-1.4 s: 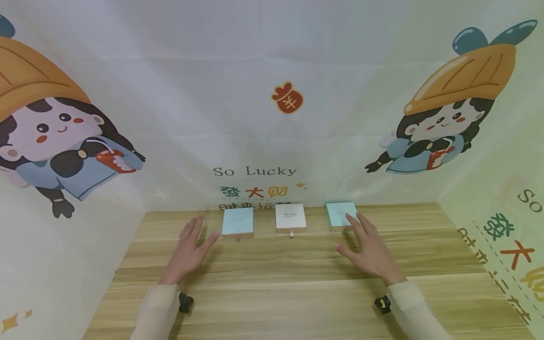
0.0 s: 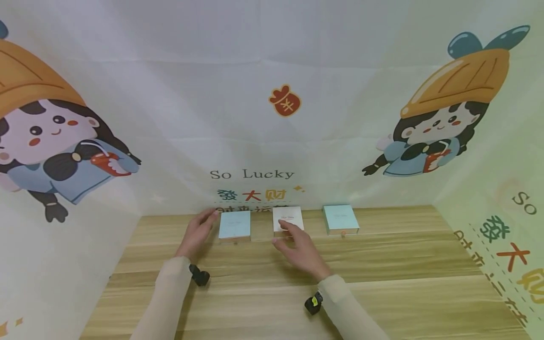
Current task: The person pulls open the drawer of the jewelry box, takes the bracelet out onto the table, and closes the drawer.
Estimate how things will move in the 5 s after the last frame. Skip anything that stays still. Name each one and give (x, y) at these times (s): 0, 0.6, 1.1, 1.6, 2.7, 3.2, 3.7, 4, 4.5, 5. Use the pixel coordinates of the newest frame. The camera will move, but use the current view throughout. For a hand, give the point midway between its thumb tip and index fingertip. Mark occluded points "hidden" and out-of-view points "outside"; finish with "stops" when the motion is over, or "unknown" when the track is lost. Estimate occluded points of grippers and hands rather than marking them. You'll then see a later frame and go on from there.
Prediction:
light blue jewelry box: (235, 226) (235, 226) (234, 226) (234, 226) (228, 237) (226, 243) (226, 254) stops
left hand: (214, 206) (220, 207) (221, 209) (221, 209) (211, 229) (209, 241) (211, 255) (212, 259) (213, 251) (230, 245)
right hand: (270, 226) (251, 228) (243, 227) (243, 228) (244, 231) (243, 232) (240, 235) (239, 236) (241, 235) (242, 247)

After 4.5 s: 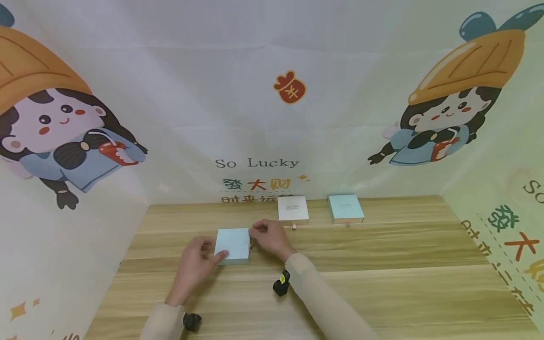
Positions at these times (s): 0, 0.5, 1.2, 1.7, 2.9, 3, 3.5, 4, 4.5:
left hand: (219, 240) (235, 234) (242, 238) stops
right hand: (246, 225) (247, 236) (247, 240) (249, 240) (261, 240) (262, 240) (269, 240) (274, 240) (275, 239)

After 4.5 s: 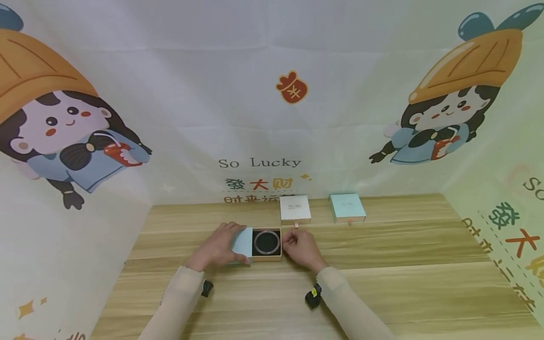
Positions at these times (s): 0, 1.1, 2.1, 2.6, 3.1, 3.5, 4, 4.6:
bangle bracelet: (267, 243) (266, 243) (266, 242) (265, 242) (264, 241) (264, 246) (261, 271) (251, 299)
right hand: (278, 239) (259, 235) (252, 236) (254, 239) (251, 236) (249, 243) (249, 263) (238, 292)

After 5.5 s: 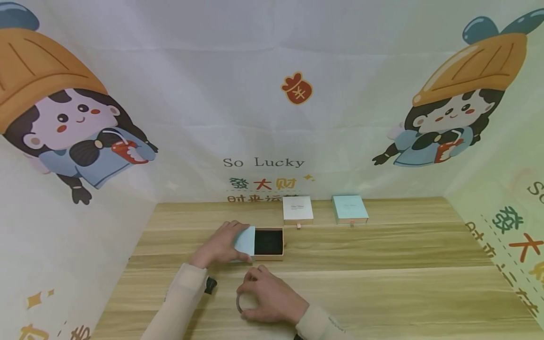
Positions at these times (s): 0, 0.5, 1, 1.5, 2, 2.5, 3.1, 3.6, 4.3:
right hand: (236, 295) (241, 285) (249, 263) (260, 245) (272, 229) (278, 231) (278, 238) stops

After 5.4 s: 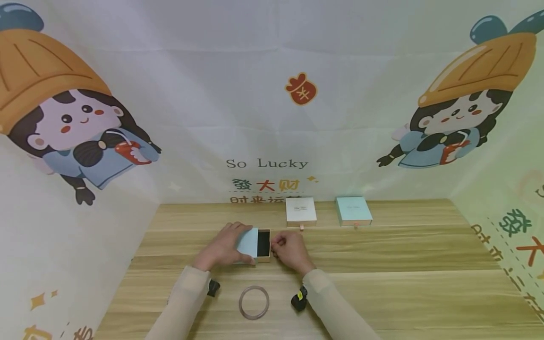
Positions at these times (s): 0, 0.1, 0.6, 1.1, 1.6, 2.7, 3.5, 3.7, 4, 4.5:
left hand: (249, 238) (249, 238) (249, 238) (249, 238) (243, 233) (228, 242) (222, 235) (222, 232) (223, 228) (224, 226)
right hand: (266, 240) (264, 240) (256, 240) (254, 240) (257, 233) (250, 232) (255, 238) (254, 242) (252, 248) (250, 250)

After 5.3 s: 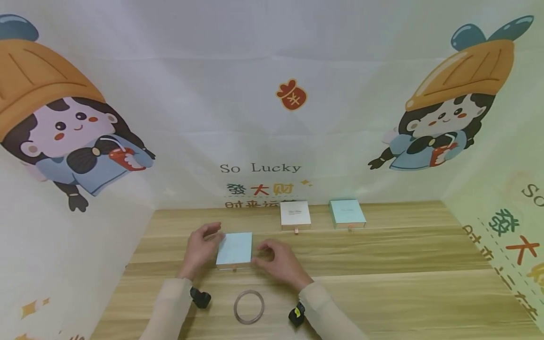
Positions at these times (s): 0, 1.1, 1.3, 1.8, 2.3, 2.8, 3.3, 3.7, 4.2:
white jewelry box: (295, 215) (295, 215) (295, 215) (295, 214) (295, 215) (294, 216) (290, 221) (290, 227) (290, 236)
left hand: (220, 224) (267, 203) (273, 202) (276, 202) (276, 203) (275, 207) (273, 218) (270, 226) (272, 238)
right hand: (250, 249) (290, 217) (293, 216) (299, 216) (299, 219) (299, 219) (299, 219) stops

